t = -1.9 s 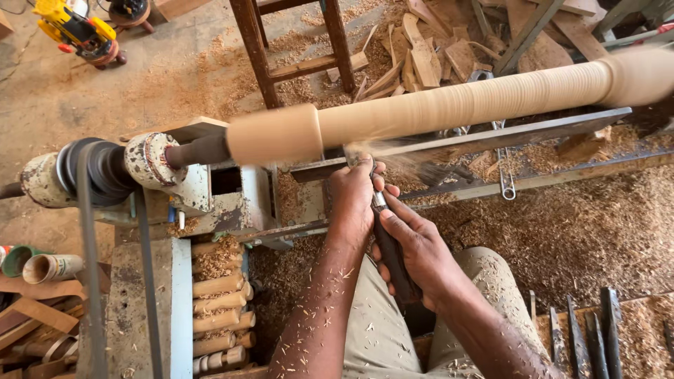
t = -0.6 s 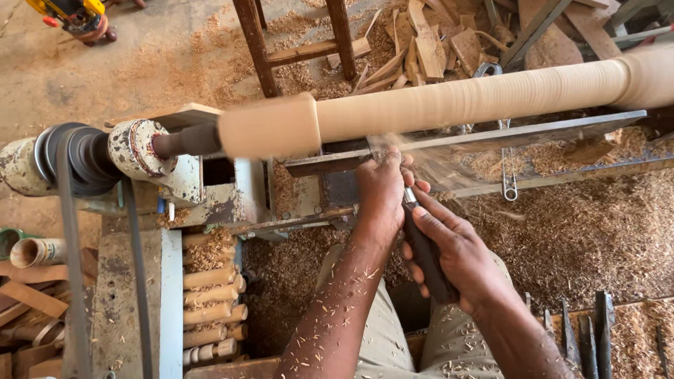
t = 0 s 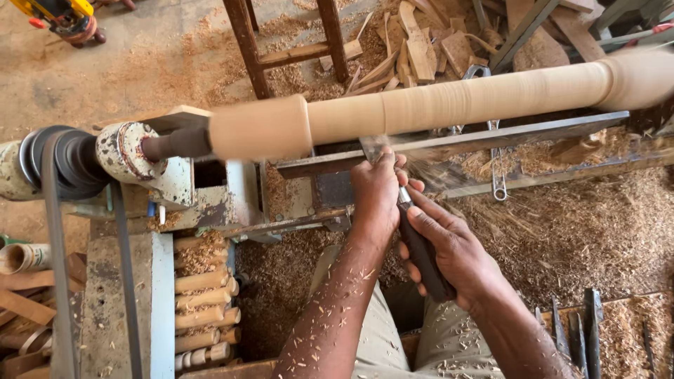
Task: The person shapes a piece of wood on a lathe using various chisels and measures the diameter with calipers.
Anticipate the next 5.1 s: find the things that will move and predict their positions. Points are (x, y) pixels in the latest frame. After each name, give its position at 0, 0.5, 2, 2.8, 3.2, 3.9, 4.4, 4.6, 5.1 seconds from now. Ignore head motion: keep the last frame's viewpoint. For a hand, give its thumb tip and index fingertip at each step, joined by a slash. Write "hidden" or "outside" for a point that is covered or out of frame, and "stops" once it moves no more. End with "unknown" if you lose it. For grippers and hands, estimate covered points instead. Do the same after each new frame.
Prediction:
wide flat chisel with dark wooden handle: (410, 215) (402, 216) (355, 221) (356, 223) (373, 221) (393, 215) (402, 213) (426, 223) (472, 255)
left hand: (387, 149)/(403, 160) (382, 150)/(397, 161) (340, 153)/(356, 161) (343, 155)/(358, 164) (358, 151)/(372, 163) (379, 150)/(393, 159) (385, 147)/(398, 158) (395, 152)/(409, 178) (359, 109)/(351, 114)
right hand: (416, 211)/(403, 185) (405, 212)/(396, 183) (352, 218)/(351, 188) (354, 221)/(354, 189) (374, 217)/(368, 186) (398, 216)/(398, 186) (408, 213)/(400, 183) (441, 228)/(425, 207) (463, 289)/(482, 244)

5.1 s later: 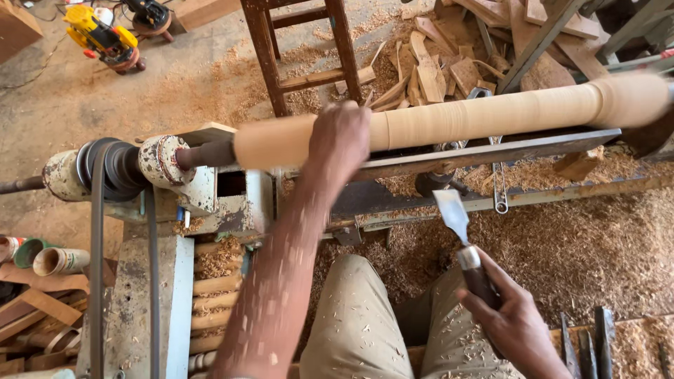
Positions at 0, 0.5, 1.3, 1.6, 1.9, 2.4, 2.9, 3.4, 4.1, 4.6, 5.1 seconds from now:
wide flat chisel with dark wooden handle: (471, 263) (367, 210) (375, 162) (378, 149) (378, 150) (365, 178) (337, 210) (580, 341) outside outside outside
left hand: (365, 127)/(358, 131) (335, 175)/(344, 186) (339, 163)/(352, 177) (340, 161)/(353, 178) (341, 161)/(352, 178) (333, 167)/(344, 182) (326, 177)/(330, 194) (355, 135)/(345, 142) (379, 252)/(382, 257) (451, 348)/(442, 344) outside/(475, 377)
right hand: (461, 296)/(481, 253) (373, 227)/(372, 192) (389, 187)/(375, 160) (392, 173)/(377, 153) (393, 175)/(377, 154) (377, 199)/(368, 167) (354, 235)/(357, 198) (549, 353)/(568, 328) outside (535, 336)/(539, 329) (526, 325)/(542, 312)

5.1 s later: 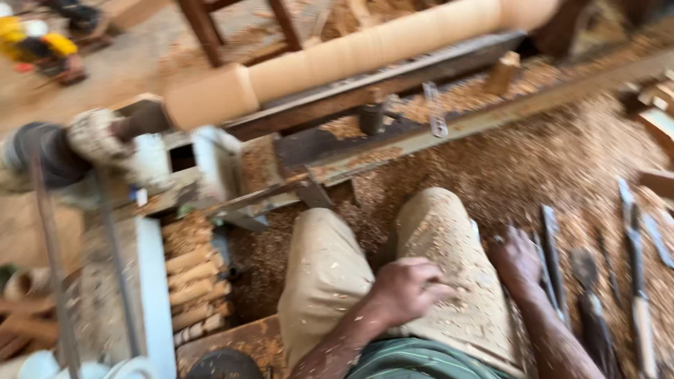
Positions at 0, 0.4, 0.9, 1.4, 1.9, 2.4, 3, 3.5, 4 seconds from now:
metal spring calipers: outside outside outside (576, 324) (332, 197) (318, 189) (344, 203) (335, 197) (314, 187)
left hand: (451, 291)/(440, 285) (396, 302)/(396, 293) (376, 280)/(375, 273) (417, 268)/(419, 265) (285, 133)/(300, 128) (289, 125)/(321, 119) (329, 149)/(359, 138) (320, 148)/(349, 136) (312, 134)/(340, 124)
right hand: (491, 240)/(505, 225) (495, 250)/(495, 244) outside (648, 303)/(656, 309) (358, 202)/(352, 202) (354, 196)/(349, 199) (379, 231)/(391, 201) (371, 231)/(382, 206) (350, 216)/(360, 200)

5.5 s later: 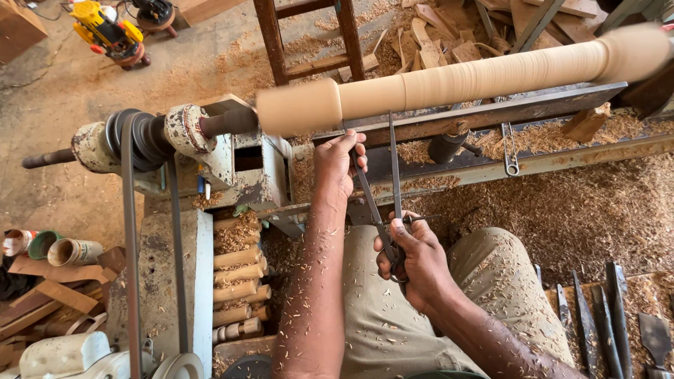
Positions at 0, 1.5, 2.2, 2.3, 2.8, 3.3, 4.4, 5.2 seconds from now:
metal spring calipers: (386, 211) outside hidden hidden hidden hidden hidden hidden
long flat steel chisel with pointed tip: (568, 324) (568, 324) (548, 280) (545, 273) (527, 233) (438, 216) (423, 220) (485, 208)
left hand: (353, 128)/(362, 136) (361, 271)/(368, 270) (453, 300)/(452, 290) (475, 317)/(479, 305) (507, 188)/(512, 195) (399, 120)/(421, 131) (401, 115)/(423, 136) (393, 118)/(415, 128)
right hand: (398, 221)/(393, 219) outside (587, 298)/(580, 290) (589, 317)/(590, 321) (533, 270)/(524, 223) (444, 233)/(447, 198) (424, 234)/(436, 200) (497, 212)/(477, 182)

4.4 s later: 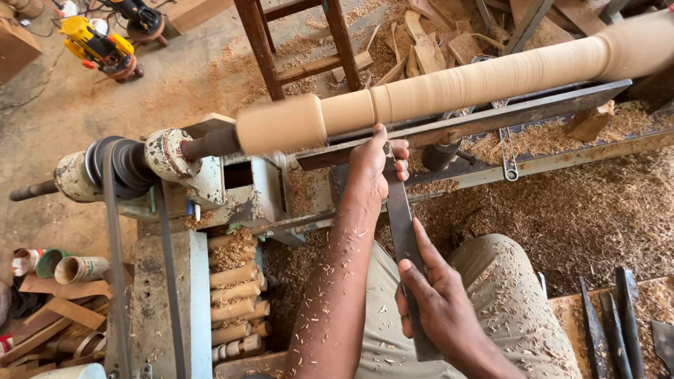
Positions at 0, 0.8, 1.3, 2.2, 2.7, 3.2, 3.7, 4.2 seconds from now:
long flat steel chisel with pointed tip: (403, 240) (468, 226) (418, 238) (438, 232) (417, 242) (437, 239) stops
left hand: (379, 122)/(404, 144) (371, 127)/(396, 136) (375, 125)/(402, 142) (387, 124)/(416, 140) (391, 123)/(416, 145) stops
right hand: (400, 262)/(416, 219) (480, 234)/(460, 198) (422, 254)/(429, 213) (446, 254)/(448, 213) (418, 264)/(431, 224) (441, 254)/(448, 214) (443, 257)/(446, 217) (443, 262)/(449, 223)

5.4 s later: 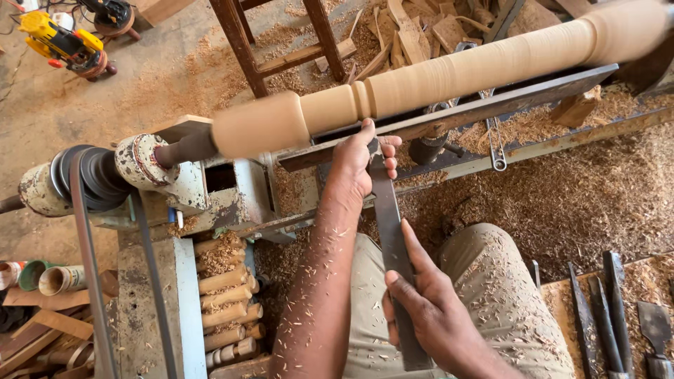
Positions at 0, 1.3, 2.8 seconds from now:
long flat steel chisel with pointed tip: (393, 244) (408, 235) (438, 230)
left hand: (370, 117)/(392, 137) (362, 115)/(392, 136) (377, 111)/(409, 131)
right hand: (393, 275)/(409, 224) (402, 263)/(414, 215) (439, 257)/(443, 213)

